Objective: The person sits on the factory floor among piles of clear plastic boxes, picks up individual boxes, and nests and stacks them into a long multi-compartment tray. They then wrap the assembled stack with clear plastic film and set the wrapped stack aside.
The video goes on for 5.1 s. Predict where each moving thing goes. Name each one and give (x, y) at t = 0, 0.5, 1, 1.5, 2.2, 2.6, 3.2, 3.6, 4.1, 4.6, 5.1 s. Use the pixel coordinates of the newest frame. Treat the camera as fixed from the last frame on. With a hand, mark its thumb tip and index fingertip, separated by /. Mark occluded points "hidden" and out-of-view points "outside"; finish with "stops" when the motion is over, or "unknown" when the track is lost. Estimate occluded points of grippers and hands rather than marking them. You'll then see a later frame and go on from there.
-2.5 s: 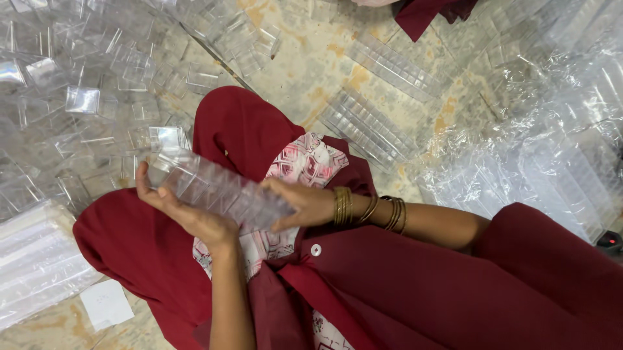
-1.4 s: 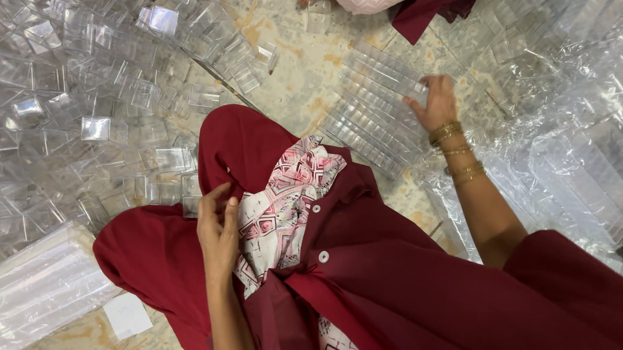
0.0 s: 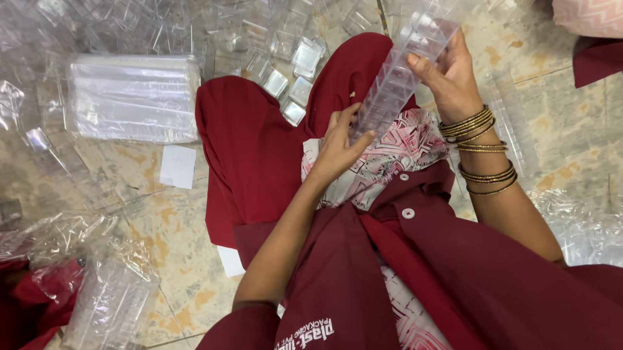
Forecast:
long clear compartment tray: (404, 66) (401, 75) (398, 78) (395, 79) (388, 87) (384, 87) (362, 105) (344, 115) (322, 125) (334, 134) (327, 135)
left hand: (373, 134)/(357, 103) (365, 129)/(359, 107) (362, 119)/(360, 99) (364, 112)/(362, 88) (365, 103)/(364, 77) (364, 97)/(364, 70) (364, 81)/(356, 53) (332, 69)/(330, 40) (269, 69)/(282, 46) (263, 71)/(264, 48) (240, 81)/(261, 55)
right hand: (411, 59)/(426, 20) (403, 69)/(421, 29) (400, 74)/(411, 37) (401, 75)/(404, 40) (404, 84)/(396, 52) (397, 89)/(392, 55) (389, 88)/(385, 56) (369, 71)/(365, 49) (355, 131)/(353, 106) (384, 115)/(356, 137) (397, 177)/(370, 116)

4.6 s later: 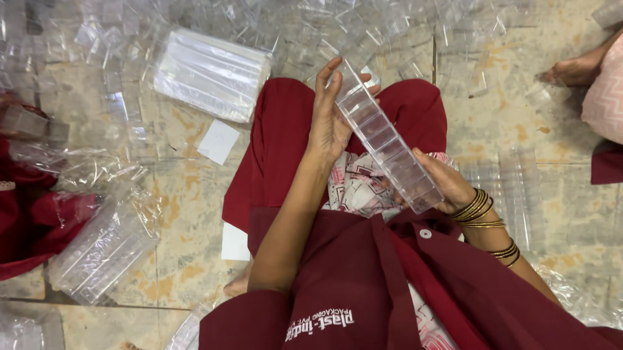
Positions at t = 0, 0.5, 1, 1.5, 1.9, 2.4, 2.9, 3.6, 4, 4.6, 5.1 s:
long clear compartment tray: (383, 139) (382, 134) (396, 133) (420, 142) (572, 169) hidden hidden hidden hidden hidden hidden
pack of clear plastic bags: (211, 75) (211, 75) (211, 75) (211, 75) (211, 75) (211, 75) (211, 75) (214, 73) (213, 70) (261, 116) (249, 119)
left hand: (335, 77)/(337, 62) (311, 80)/(331, 68) (325, 85)/(343, 73) (359, 110)/(364, 93) (339, 109)/(335, 89) (294, 152)/(273, 132) (255, 106)/(227, 99) (270, 75)/(255, 79) (245, 71)/(244, 74) (270, 106)/(264, 117) (278, 125)/(276, 124)
right hand: (418, 148)/(386, 162) (420, 199)/(408, 144) (448, 155)/(410, 161) (421, 197)/(416, 165) (526, 222)/(554, 194) (550, 194)/(586, 176) (367, 108)/(366, 69) (367, 114)/(368, 113) (364, 113)/(365, 107) (357, 97)/(353, 96) (289, 130)/(277, 123)

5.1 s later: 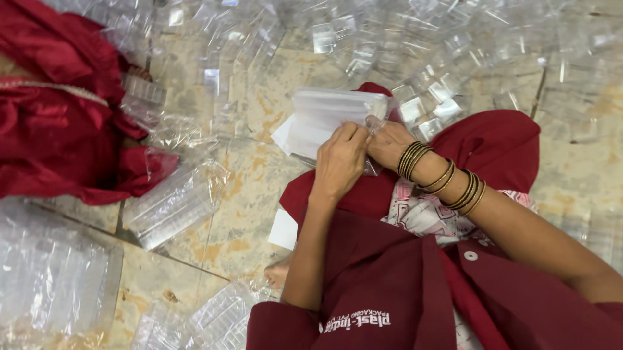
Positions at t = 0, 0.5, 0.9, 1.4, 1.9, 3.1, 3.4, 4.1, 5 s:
left hand: (365, 137)/(363, 136) (339, 128)/(331, 136) (355, 147)/(339, 120) (353, 134)/(351, 114) (356, 133)/(350, 115) (349, 134)/(348, 116) (367, 142)/(354, 118) (349, 133)/(353, 112) (348, 125)/(348, 116)
right hand: (365, 141)/(354, 131) (357, 137)/(349, 136) (361, 136)/(368, 129) (379, 133)/(384, 141) (370, 127)/(371, 119) (375, 122)/(380, 121) (370, 128)/(374, 125) (381, 120)/(380, 123) (370, 128)/(369, 110)

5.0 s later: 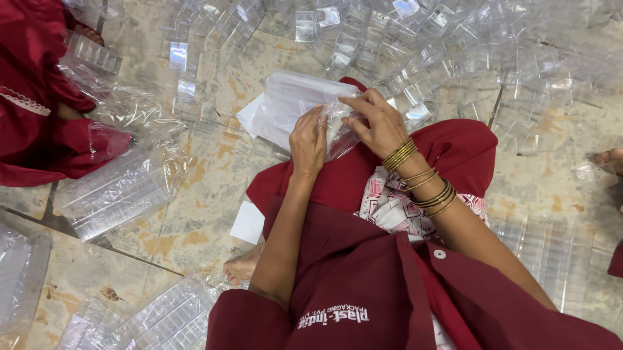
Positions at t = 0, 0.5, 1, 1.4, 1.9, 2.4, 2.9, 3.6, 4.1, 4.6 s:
clear plastic film bag: hidden hidden hidden hidden (358, 121) (501, 176) (524, 228) (516, 188) (428, 164) (427, 148)
left hand: (324, 116)/(324, 107) (321, 114)/(320, 106) (328, 117)/(324, 107) (339, 122)/(327, 108) (310, 118)/(310, 98) (312, 112)/(311, 98) (314, 111)/(305, 92) (432, 210)/(436, 164) (410, 152)/(438, 127) (384, 115)/(389, 112)
right hand: (346, 121)/(347, 104) (349, 123)/(351, 115) (345, 122)/(348, 117) (343, 127)/(345, 122) (380, 117)/(376, 124) (608, 181)/(591, 183) (612, 193)/(584, 187) (537, 156)/(529, 148) (406, 175)/(452, 118) (467, 140)/(474, 119)

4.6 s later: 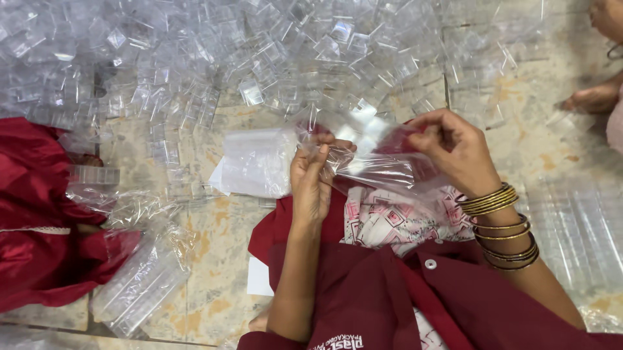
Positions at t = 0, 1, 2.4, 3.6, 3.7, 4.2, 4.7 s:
clear plastic film bag: (375, 160) (400, 175) (356, 185) (361, 151) (359, 145) (362, 167) (371, 176)
left hand: (324, 147)/(329, 142) (370, 172)/(374, 167) (339, 145)/(319, 128) (445, 219)/(423, 140) (423, 207)/(411, 139) (366, 168)/(368, 169) (366, 170)/(367, 175)
right hand: (408, 141)/(408, 121) (431, 142)/(410, 142) (395, 181)/(405, 198) (419, 148)/(403, 159) (414, 150)/(398, 161) (384, 213)/(409, 129) (408, 157)/(403, 158)

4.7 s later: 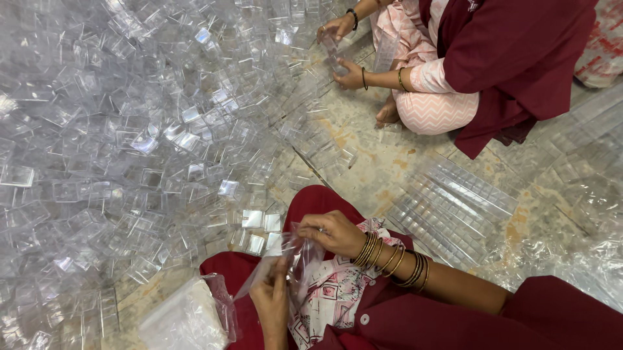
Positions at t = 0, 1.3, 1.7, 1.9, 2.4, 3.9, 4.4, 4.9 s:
long clear compartment tray: (421, 234) (421, 234) hidden hidden hidden (423, 237) (401, 224) (379, 232)
clear plastic film bag: (287, 267) (297, 239) (296, 239) (273, 247) (298, 235) (222, 225) (309, 214) (294, 210)
left hand: (281, 265)/(287, 267) (292, 258)/(286, 270) (286, 251)/(290, 258) (244, 256)/(248, 259) (287, 247)/(282, 251) (200, 280)/(185, 252) (298, 250)/(306, 209) (330, 246)/(346, 211)
right hand: (300, 234)/(300, 236) (298, 267)/(300, 230) (301, 256)/(299, 246) (309, 243)/(309, 237) (310, 255)/(294, 242) (437, 278)/(453, 255) (438, 265)/(429, 230) (416, 267)/(414, 228)

